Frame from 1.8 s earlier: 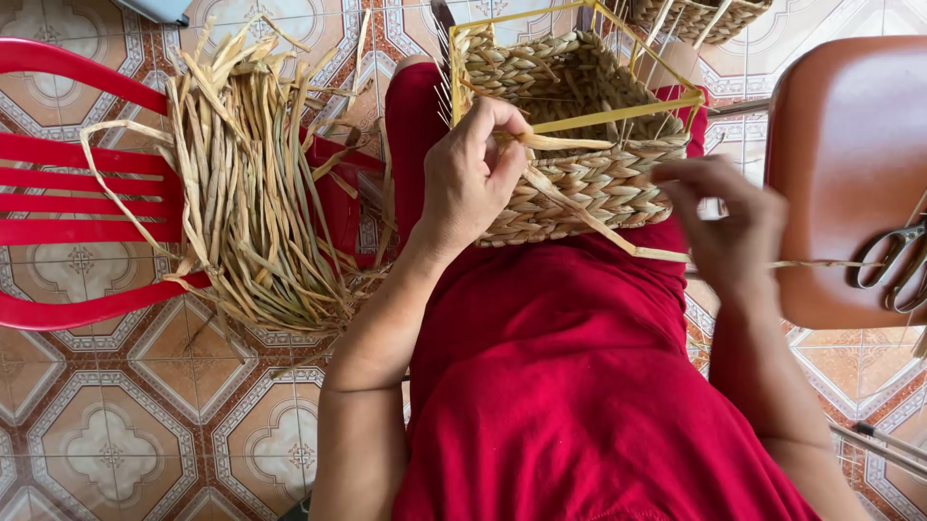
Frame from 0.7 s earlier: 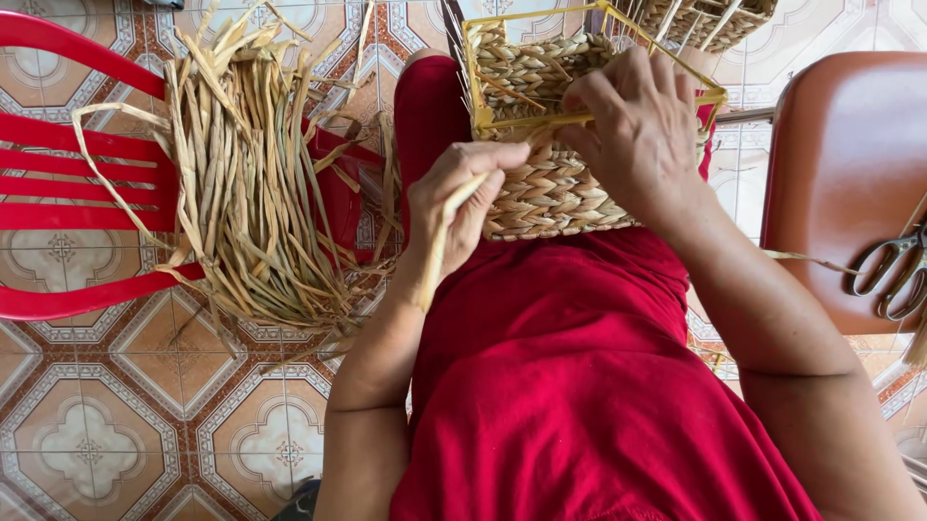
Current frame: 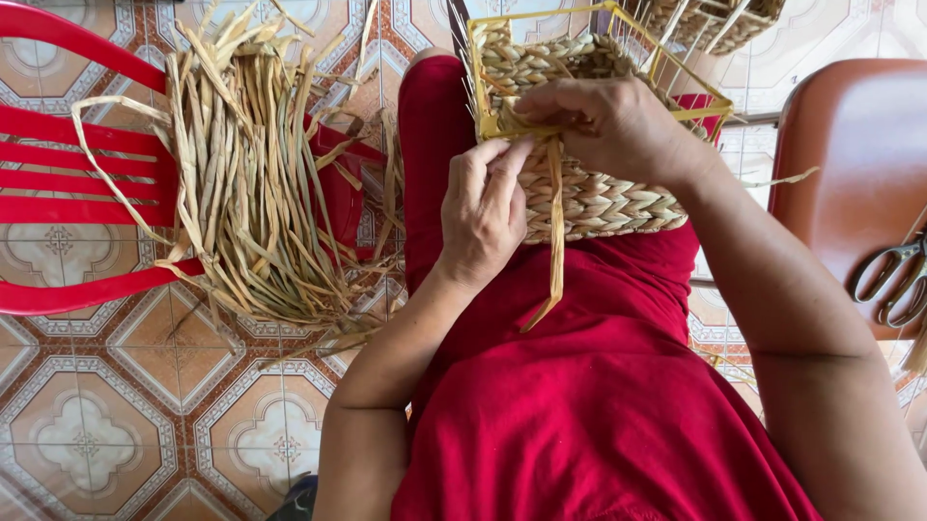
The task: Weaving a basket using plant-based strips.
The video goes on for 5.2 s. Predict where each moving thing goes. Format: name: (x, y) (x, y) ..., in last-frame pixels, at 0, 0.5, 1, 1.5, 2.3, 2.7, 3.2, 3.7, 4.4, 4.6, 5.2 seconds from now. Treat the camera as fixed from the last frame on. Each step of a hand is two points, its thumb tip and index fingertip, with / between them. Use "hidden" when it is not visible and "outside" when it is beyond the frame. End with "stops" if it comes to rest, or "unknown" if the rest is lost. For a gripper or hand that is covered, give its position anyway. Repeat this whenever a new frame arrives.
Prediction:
woven basket with yellow wire frame: (591, 130) (590, 133) (594, 135) (592, 134) (597, 135) (600, 131) (594, 129) (582, 131) (577, 143) (581, 138) (582, 134)
short dried plant strip: (556, 239) (586, 251) (586, 251) (586, 251) (586, 251) (586, 251) (586, 251) (586, 251) (507, 180) (515, 176) (473, 233)
long dried plant strip: (775, 181) (622, 165) (629, 169) (602, 155) (532, 160) (527, 176) (480, 217) (381, 277) (436, 154) (427, 134) (430, 167)
left hand: (507, 173)/(523, 135) (511, 175)/(527, 161) (511, 178)/(529, 165) (527, 157)/(521, 152) (529, 178)/(508, 170) (536, 211)/(501, 205) (468, 244)/(463, 256) (327, 327)/(337, 298) (503, 162)/(497, 143) (513, 164)/(503, 158) (458, 162)/(447, 160)
right hand: (564, 132)/(528, 103) (529, 129)/(515, 121) (520, 125)/(532, 151) (510, 107)/(537, 140) (519, 76)/(534, 95) (527, 69)/(537, 87) (534, 60)/(540, 76) (583, 151)/(556, 139) (530, 139)/(533, 127) (522, 139)/(521, 127) (516, 158)/(515, 146)

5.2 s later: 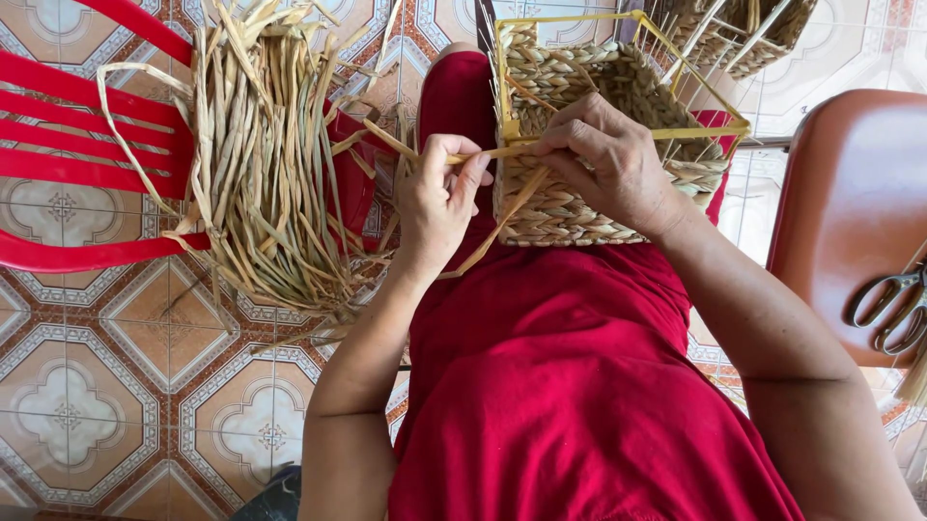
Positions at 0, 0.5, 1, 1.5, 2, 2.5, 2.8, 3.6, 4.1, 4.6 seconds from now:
short dried plant strip: (500, 224) (504, 225) (528, 163) (505, 155) (499, 206) (499, 251) hidden hidden (509, 257) (517, 241)
long dried plant strip: (456, 158) (466, 165) (529, 147) (447, 115) (460, 119) (449, 145) (459, 149) (461, 186) (453, 210) (463, 226)
left hand: (484, 155)/(473, 152) (474, 174)/(451, 147) (509, 177)/(509, 156) (515, 180)/(489, 167) (477, 142)/(487, 136) (528, 164)/(521, 154) (533, 168)/(531, 153) (532, 165)/(523, 145) (529, 176)/(504, 119) (538, 173)/(522, 142)
right hand: (543, 156)/(544, 144) (545, 156)/(550, 143) (556, 145)/(554, 138) (528, 149)/(534, 129) (573, 153)/(527, 127) (565, 100)/(559, 92) (536, 128)/(520, 120) (541, 140)/(530, 141) (541, 134)/(527, 128) (538, 129)/(531, 132)

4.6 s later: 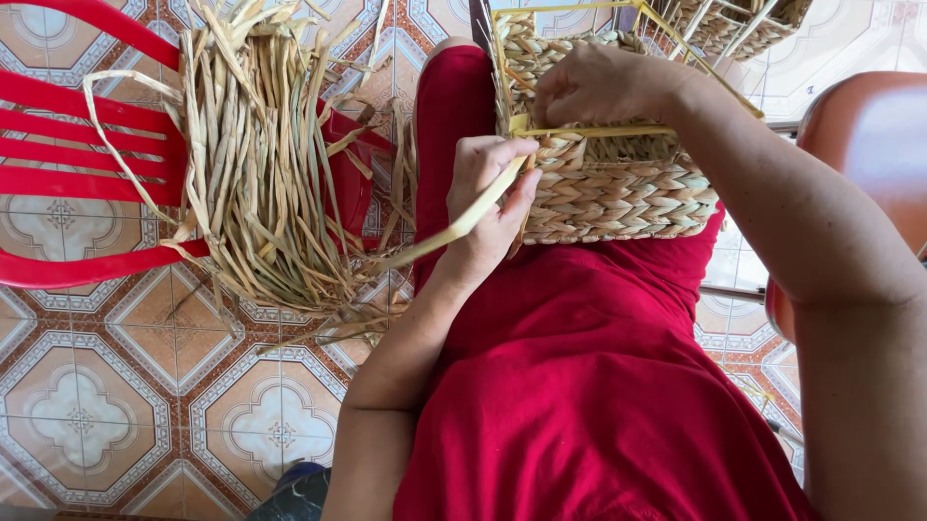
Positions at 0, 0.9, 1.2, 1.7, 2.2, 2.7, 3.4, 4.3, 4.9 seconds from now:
short dried plant strip: (519, 239) (502, 169) (516, 154) (511, 208) stops
long dried plant strip: (463, 224) (578, 115) (605, 117) (564, 124) (536, 144) (485, 133) (371, 173) (506, 151) (480, 143)
left hand: (539, 169)/(522, 138) (527, 161)/(521, 147) (522, 163)/(512, 137) (500, 147)/(500, 137) (504, 145)/(504, 139) (465, 149)/(470, 149) (219, 196)/(223, 195) (493, 148)/(491, 152) (461, 137)/(448, 131)
right hand: (538, 123)/(531, 127) (559, 104)/(549, 98) (570, 110)/(555, 100) (532, 127)/(522, 117) (521, 140)/(528, 135) (525, 138)/(523, 142) (568, 123)/(562, 99) (559, 146)/(568, 124) (565, 135)/(551, 115)

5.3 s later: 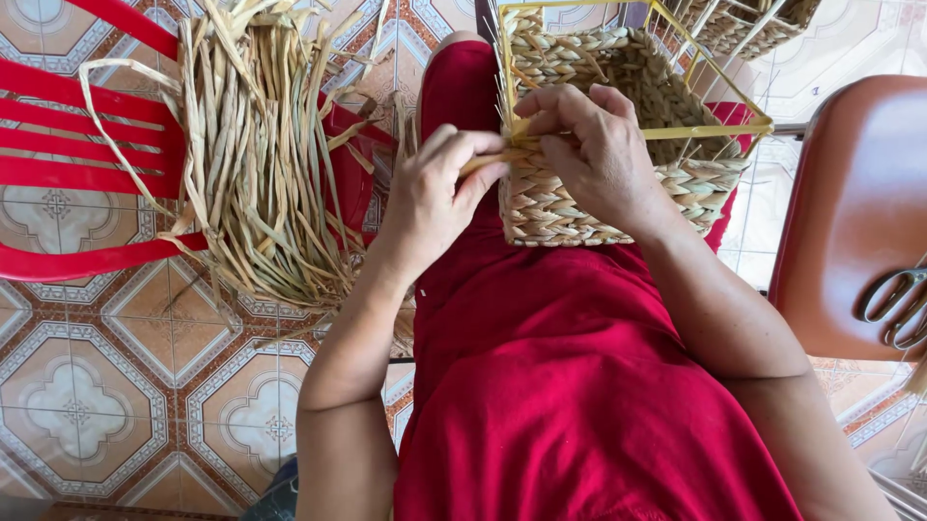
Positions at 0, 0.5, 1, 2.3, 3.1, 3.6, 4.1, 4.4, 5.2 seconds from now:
woven basket with yellow wire frame: (623, 130) (649, 129) (577, 122) (566, 123) (571, 116) (568, 115) (566, 116) (564, 116) (576, 117)
short dried plant strip: (481, 162) (584, 103) (686, 45) (684, 58) (677, 70) (673, 78) (667, 87) (664, 93) (677, 53)
long dried plant strip: (514, 142) (535, 159) (556, 175) (392, 215) (615, 157) (509, 103) (564, 155) (502, 177) (581, 128)
left hand: (500, 161)/(487, 149) (527, 131)/(512, 121) (435, 72)/(428, 48) (687, 113)/(688, 100) (652, 176)/(684, 89) (602, 4)/(632, 65) (679, 115)/(678, 105) (617, 102)/(606, 88) (636, 74)/(636, 62)
right hand: (550, 136)/(530, 113) (529, 131)/(551, 116) (775, 62)/(790, 58) (694, 83)/(701, 81) (699, 80)/(699, 79) (668, 88)/(677, 81) (670, 77)/(680, 74) (664, 91)/(667, 80) (659, 92)/(661, 82)

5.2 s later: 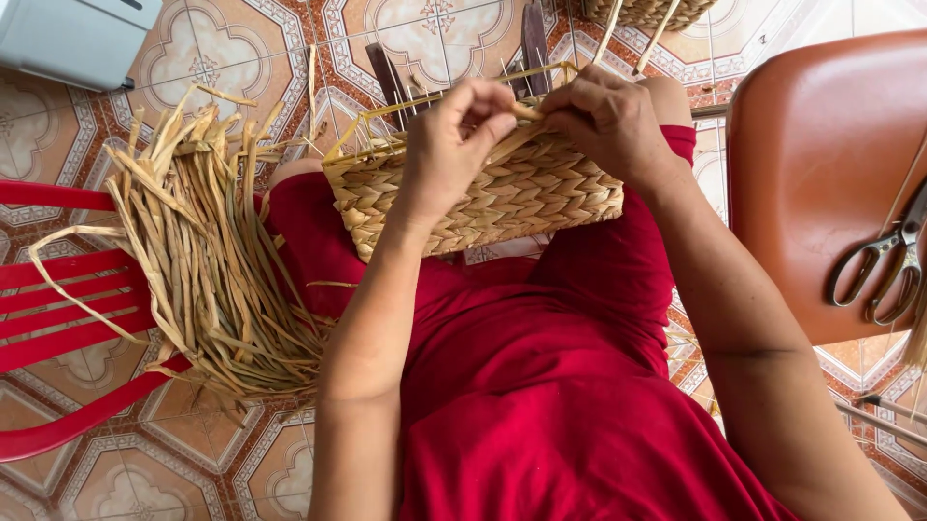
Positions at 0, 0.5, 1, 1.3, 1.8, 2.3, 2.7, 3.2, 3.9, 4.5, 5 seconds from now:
woven basket with yellow wire frame: (472, 168) (475, 166) (474, 167) (488, 168) (512, 157) (516, 157) (512, 155) (515, 154) (489, 168) (463, 166) (464, 167)
short dried plant strip: (524, 110) (466, 130) hidden hidden hidden hidden hidden hidden hidden hidden hidden
long dried plant strip: (514, 140) (356, 279) (531, 141) (495, 196) stops
pale dried plant strip: hidden hidden hidden hidden hidden (181, 241) (80, 272) hidden hidden hidden hidden
tan dried plant strip: hidden hidden hidden hidden hidden hidden hidden hidden (190, 163) (304, 213) (350, 224)
left hand: (513, 116)/(510, 104) (559, 132)/(554, 131) (508, 118)/(486, 128) (437, 179)/(430, 162) (231, 246)/(217, 248) (205, 249)/(212, 248) (68, 302)/(74, 299) (205, 225)/(184, 228) (170, 188)/(172, 170) (473, 204)/(471, 164) (523, 128)/(513, 120)
right hand: (550, 118)/(548, 109) (553, 103)/(556, 101) (550, 105)/(557, 103) (618, 92)/(615, 92) (647, 123)/(648, 125) (650, 124)/(651, 123) (648, 122)/(648, 121) (651, 123)/(652, 124) (618, 142)/(614, 134) (499, 181)/(503, 180) (552, 108)/(549, 81)

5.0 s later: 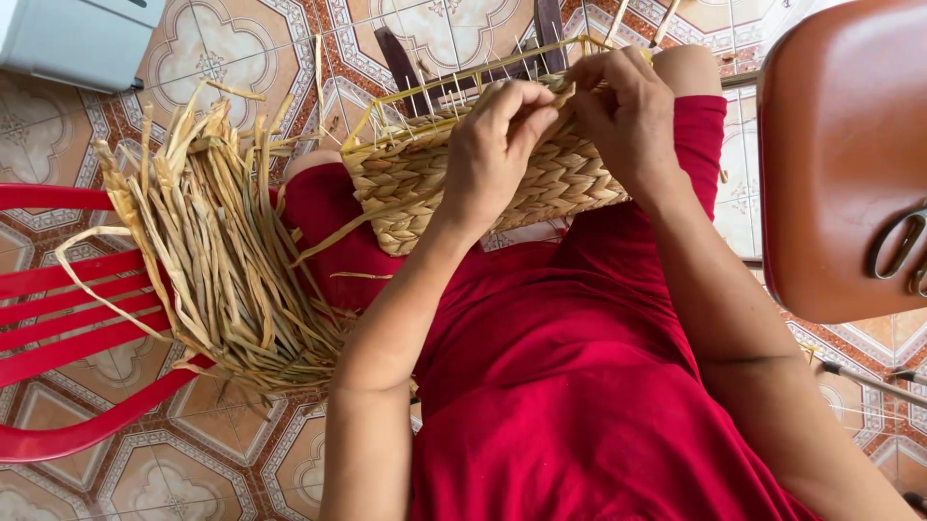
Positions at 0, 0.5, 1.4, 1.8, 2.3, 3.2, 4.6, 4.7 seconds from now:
long dried plant strip: (362, 275) (360, 274) (473, 212) (517, 189) (542, 152) (555, 115) (503, 126) (353, 266)
tan dried plant strip: (380, 213) (377, 199) (344, 244) (358, 242) (382, 216) (381, 215) (511, 161) (528, 144)
left hand: (556, 110)/(546, 102) (565, 112)/(551, 101) (510, 124)/(506, 114) (522, 163)/(509, 152) (552, 118)/(539, 119) (523, 130)/(535, 104) (477, 127)/(464, 135) (551, 153)/(518, 102)
right hand: (584, 89)/(581, 61) (581, 122)/(598, 121) (536, 120)/(532, 97) (597, 85)/(584, 80) (580, 100)/(588, 98) (567, 78)/(573, 68) (542, 99)/(548, 95) (543, 99)/(549, 92)

